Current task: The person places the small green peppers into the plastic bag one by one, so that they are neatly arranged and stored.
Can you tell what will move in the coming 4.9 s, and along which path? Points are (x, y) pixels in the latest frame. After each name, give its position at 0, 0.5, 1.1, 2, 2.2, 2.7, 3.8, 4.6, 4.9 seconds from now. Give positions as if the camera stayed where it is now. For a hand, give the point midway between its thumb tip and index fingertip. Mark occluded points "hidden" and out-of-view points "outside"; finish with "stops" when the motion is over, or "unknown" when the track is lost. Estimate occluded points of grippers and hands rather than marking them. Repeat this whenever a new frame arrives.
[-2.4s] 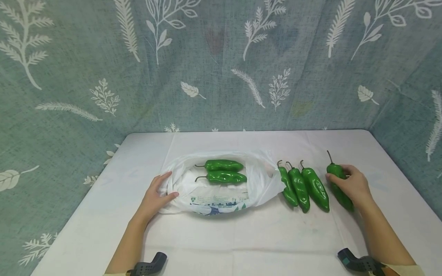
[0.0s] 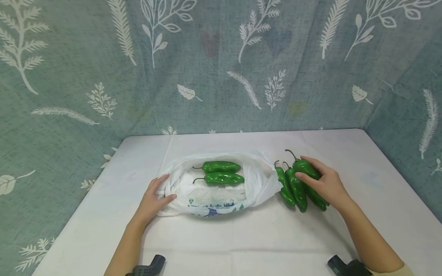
small green pepper: (310, 175) (299, 174) (285, 171) (262, 174) (256, 175) (240, 177) (221, 185) (220, 192) (220, 191)
right hand: (290, 165) (280, 165) (266, 166) (242, 171) (237, 172) (221, 176) (201, 186) (197, 191) (197, 191)

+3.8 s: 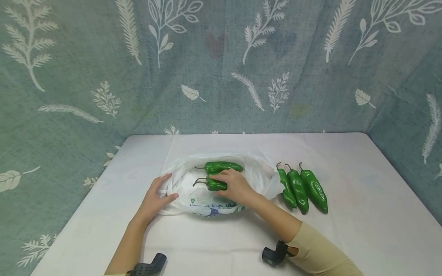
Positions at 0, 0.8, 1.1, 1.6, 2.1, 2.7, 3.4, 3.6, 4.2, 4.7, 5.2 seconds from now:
right hand: (204, 185) (200, 190) (199, 191) (199, 189) (202, 185) (212, 181) (235, 177) (241, 177) (258, 176) (275, 175) (290, 176)

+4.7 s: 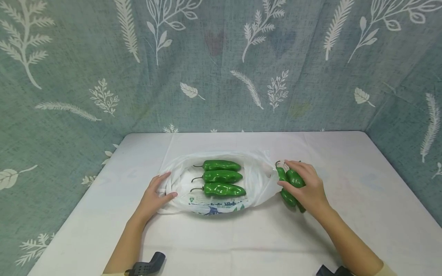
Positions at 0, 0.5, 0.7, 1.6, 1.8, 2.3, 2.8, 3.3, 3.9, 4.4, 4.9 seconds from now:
plump green pepper: (314, 188) (314, 188) (314, 188) (314, 188) (314, 188) (314, 187) (317, 185) (318, 183) (318, 179) (319, 176) (319, 171)
right hand: (274, 174) (289, 175) (293, 177) (300, 184) (301, 185) (304, 184) (308, 183) (311, 182) (311, 179) (311, 176) (310, 172)

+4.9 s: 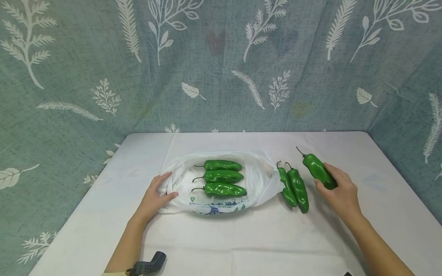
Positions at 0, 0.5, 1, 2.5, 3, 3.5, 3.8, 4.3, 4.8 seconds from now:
plump green pepper: (320, 172) (314, 169) (309, 168) (269, 175) (257, 176) (243, 179) (234, 183) (225, 192) (223, 199)
right hand: (312, 172) (306, 169) (301, 169) (262, 176) (247, 176) (234, 179) (225, 182) (215, 191) (213, 198)

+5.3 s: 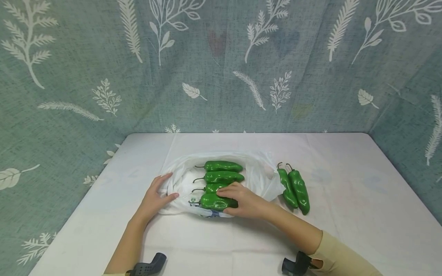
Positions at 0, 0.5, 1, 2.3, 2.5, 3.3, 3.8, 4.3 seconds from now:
right hand: (212, 202) (213, 203) (213, 201) (230, 190) (236, 189) (259, 180) (277, 177) (288, 176)

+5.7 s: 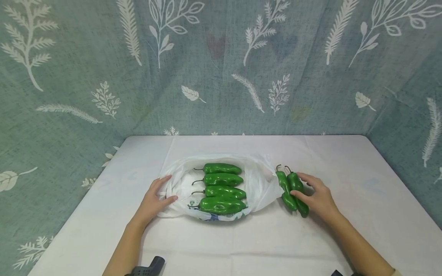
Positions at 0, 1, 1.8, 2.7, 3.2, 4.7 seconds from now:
long green pepper: (298, 193) (304, 184) (306, 183) (305, 177) (301, 177) (272, 171)
right hand: (286, 183) (293, 182) (296, 181) (294, 177) (291, 176) (262, 173)

